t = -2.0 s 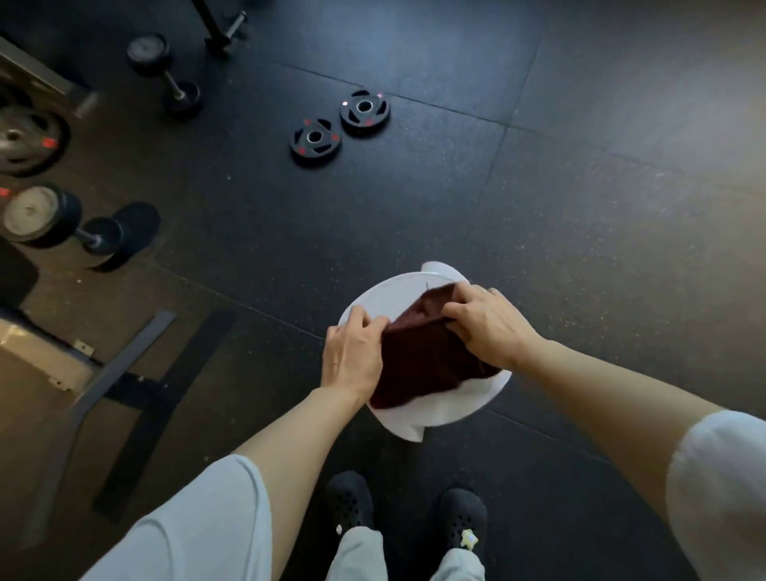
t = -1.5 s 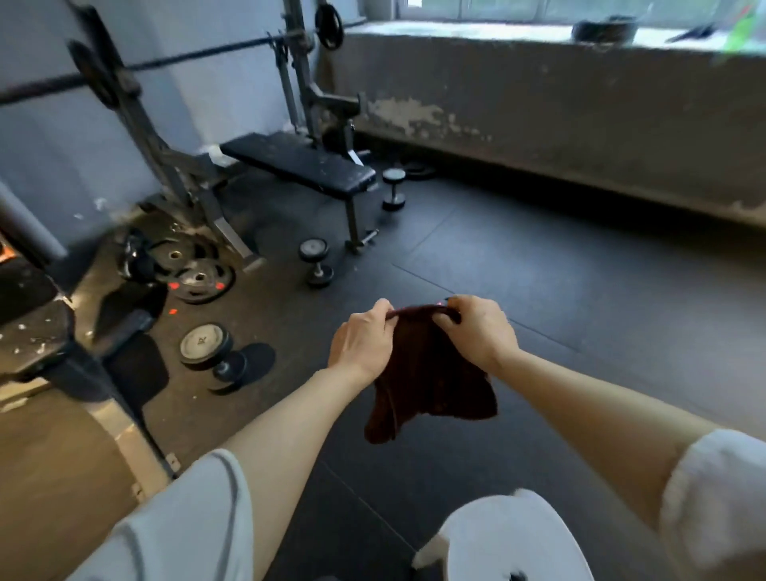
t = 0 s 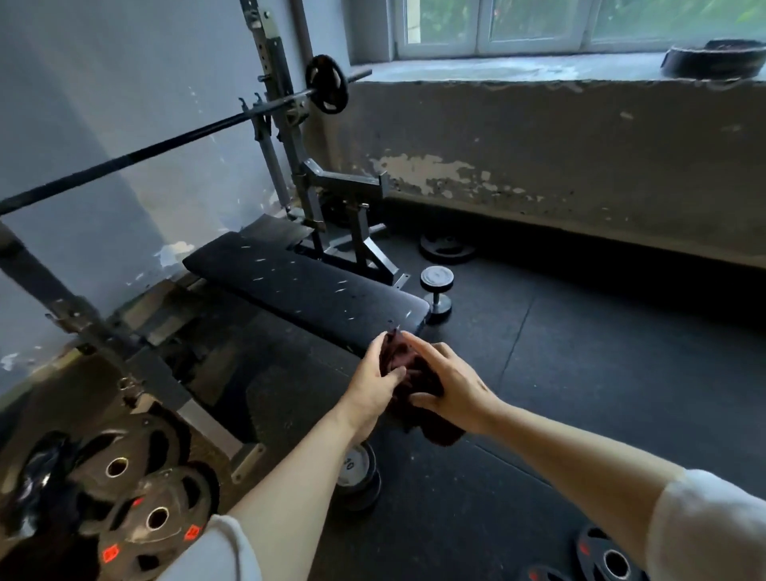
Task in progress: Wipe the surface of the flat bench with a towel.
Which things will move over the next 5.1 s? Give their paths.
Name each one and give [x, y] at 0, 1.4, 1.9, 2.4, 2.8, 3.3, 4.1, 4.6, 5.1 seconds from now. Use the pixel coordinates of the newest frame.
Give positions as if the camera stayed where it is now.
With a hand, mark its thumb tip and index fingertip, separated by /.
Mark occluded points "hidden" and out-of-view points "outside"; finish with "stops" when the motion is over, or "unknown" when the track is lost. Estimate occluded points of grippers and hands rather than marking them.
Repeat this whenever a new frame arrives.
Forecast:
dark brown towel: [415, 381] [403, 316] [400, 316] [409, 305] [403, 306] [402, 299] [402, 313] [387, 326] [384, 340]
left hand: [403, 374]/[399, 336] [390, 322]/[396, 307] [389, 326]/[393, 315] [388, 325]/[393, 315] [384, 318]/[391, 308] [388, 318]/[393, 302] [379, 336]/[383, 320] [373, 344]/[376, 336] [362, 338]/[364, 332]
right hand: [412, 396]/[403, 331] [402, 318]/[407, 311] [400, 321]/[401, 315] [407, 306]/[410, 298] [401, 307]/[404, 300] [399, 302]/[403, 290] [398, 317]/[399, 305] [385, 333]/[382, 323] [384, 348]/[382, 343]

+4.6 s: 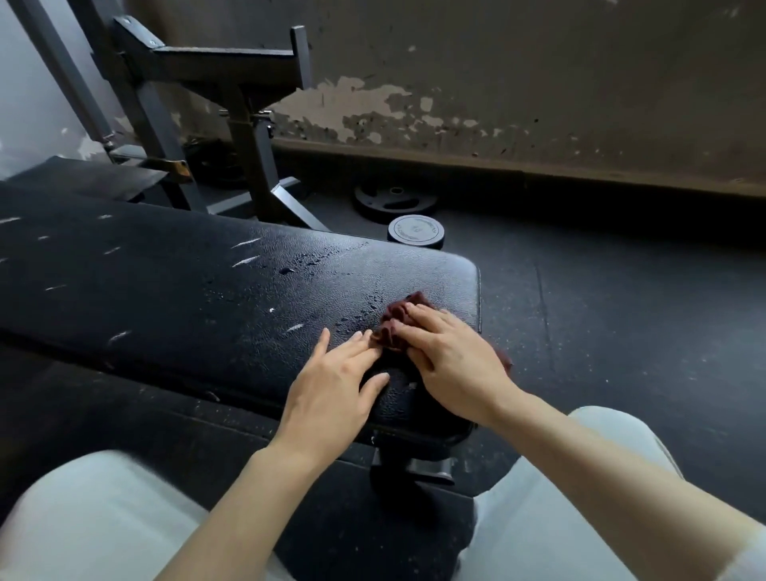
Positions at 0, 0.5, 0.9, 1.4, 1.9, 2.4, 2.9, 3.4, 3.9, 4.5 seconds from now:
dark brown towel: [409, 325] [417, 367] [375, 368] [352, 355] [362, 322] [357, 283] [321, 290] [282, 260] [302, 261] [352, 248]
left hand: [384, 385]/[380, 357] [344, 373]/[346, 354] [325, 376]/[335, 355] [297, 373]/[315, 339] [272, 370]/[293, 345] [280, 368]/[299, 349] [283, 317]/[280, 275] [262, 296]/[271, 281] [260, 302]/[270, 285] [266, 308]/[274, 288]
right hand: [408, 345]/[389, 320] [430, 393]/[407, 376] [382, 394]/[357, 380] [349, 379]/[327, 360] [358, 340]/[338, 314] [347, 298]/[332, 271] [314, 300]/[296, 279] [273, 273]/[258, 251] [301, 272]/[288, 257] [342, 256]/[340, 233]

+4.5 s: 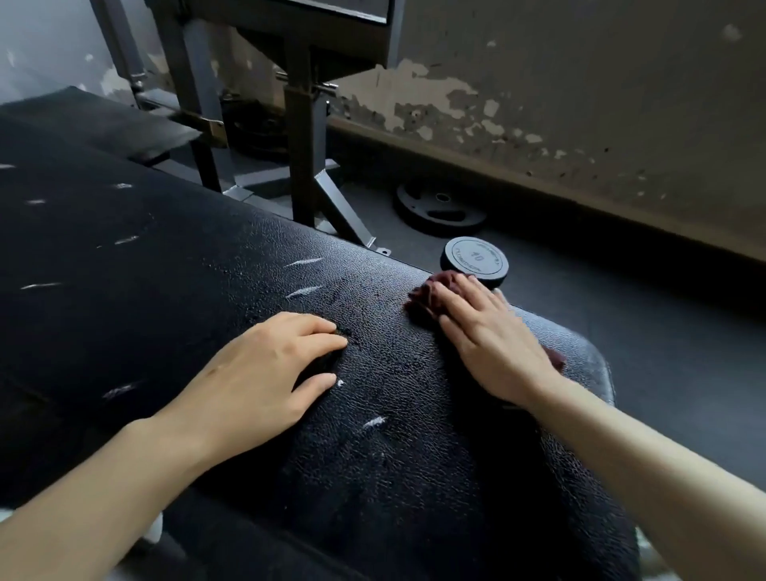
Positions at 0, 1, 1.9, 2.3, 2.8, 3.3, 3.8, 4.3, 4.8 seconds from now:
dark brown towel: [448, 301] [356, 359] [331, 462] [300, 458] [240, 478] [130, 394] [208, 384] [303, 377] [286, 327]
left hand: [335, 378]/[345, 345] [290, 423]/[291, 394] [252, 454]/[290, 399] [427, 511]/[331, 429] [304, 520]/[280, 421] [156, 386]/[156, 322] [253, 378]/[239, 312] [336, 385]/[347, 320] [316, 325]/[321, 274]
right hand: [436, 311]/[432, 274] [332, 381]/[312, 338] [318, 522]/[292, 447] [440, 414]/[401, 380] [309, 426]/[275, 394] [277, 420]/[271, 380] [343, 366]/[343, 350] [361, 361]/[361, 357] [371, 329]/[378, 339]

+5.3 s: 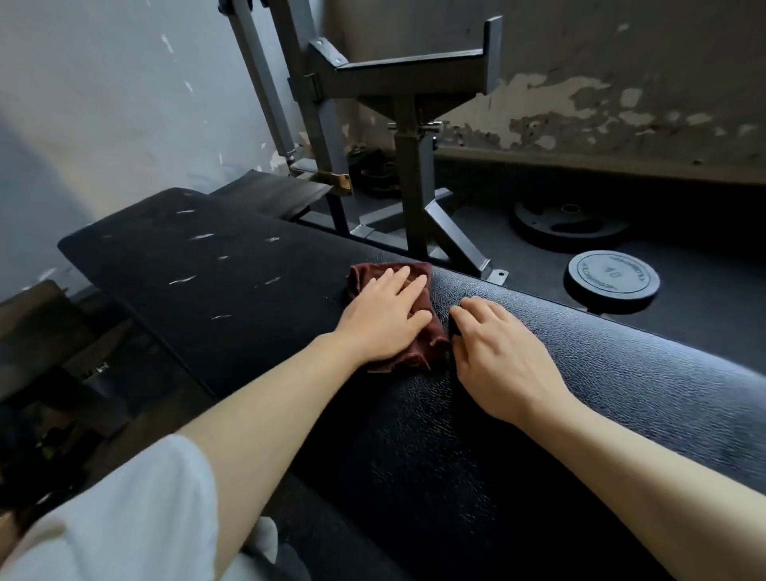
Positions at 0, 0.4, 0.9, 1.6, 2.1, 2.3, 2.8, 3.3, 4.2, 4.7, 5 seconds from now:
dark brown towel: [399, 314] [409, 300] [419, 318] [358, 294] [393, 293] [395, 289] [385, 299] [336, 279] [281, 348] [257, 367] [229, 384]
left hand: [426, 305]/[424, 266] [439, 294]/[444, 259] [438, 318]/[455, 281] [380, 290]/[389, 258] [412, 290]/[425, 262] [419, 286]/[430, 257] [400, 290]/[413, 263] [357, 266]/[360, 243] [299, 335]/[303, 302] [279, 352]/[277, 318] [242, 367]/[243, 335]
right hand: [458, 335]/[461, 325] [460, 337]/[461, 336] [463, 339]/[461, 339] [419, 311]/[425, 317] [428, 313]/[432, 315] [438, 316]/[434, 310] [438, 310]/[437, 307] [402, 314]/[398, 287] [330, 368]/[336, 367] [332, 368]/[340, 370] [337, 368]/[343, 364]

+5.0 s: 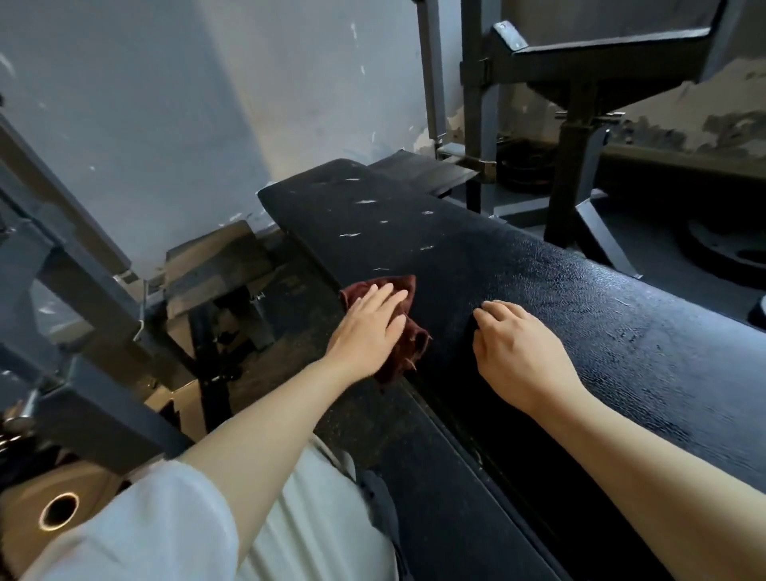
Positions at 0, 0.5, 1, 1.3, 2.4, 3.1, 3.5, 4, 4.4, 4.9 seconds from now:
dark brown towel: [385, 323] [385, 321] [377, 310] [373, 298] [427, 273] [434, 251] [400, 247] [383, 245] [342, 254] [349, 264]
left hand: [400, 311]/[402, 287] [409, 310]/[406, 278] [332, 299]/[341, 265] [330, 289]/[343, 259] [377, 273]/[379, 257] [390, 275]/[388, 258] [354, 273]/[349, 255] [333, 262]/[329, 249] [316, 257]/[310, 242] [309, 260]/[303, 244]
right hand: [483, 333]/[486, 332] [484, 335]/[487, 331] [344, 309]/[340, 278] [345, 288]/[346, 264] [411, 262]/[405, 242] [418, 242]/[413, 223] [385, 240]/[381, 221] [367, 237]/[362, 219] [328, 246]/[322, 227] [336, 255]/[328, 236]

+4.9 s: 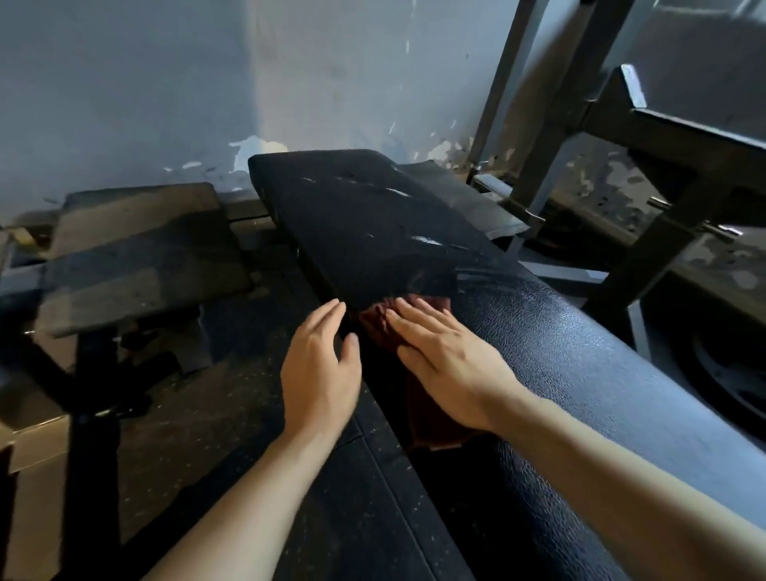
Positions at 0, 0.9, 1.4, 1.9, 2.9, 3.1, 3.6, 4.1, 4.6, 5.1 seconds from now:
dark brown towel: [416, 359] [433, 335] [520, 305] [517, 303] [531, 352] [490, 442] [440, 313] [502, 264] [463, 228] [403, 222]
left hand: [346, 328]/[339, 294] [373, 338]/[363, 305] [411, 352]/[412, 330] [418, 345]/[419, 326] [417, 363]/[408, 331] [420, 383]/[421, 338] [375, 375]/[380, 331] [364, 329]/[366, 307] [376, 310]/[386, 291] [372, 308]/[382, 281]
right hand: [400, 339]/[388, 297] [415, 318]/[405, 283] [512, 289]/[513, 269] [501, 280]/[502, 267] [505, 325]/[540, 306] [484, 484]/[463, 417] [437, 341]/[426, 308] [484, 278]/[486, 263] [445, 242]/[449, 227] [394, 243]/[392, 225]

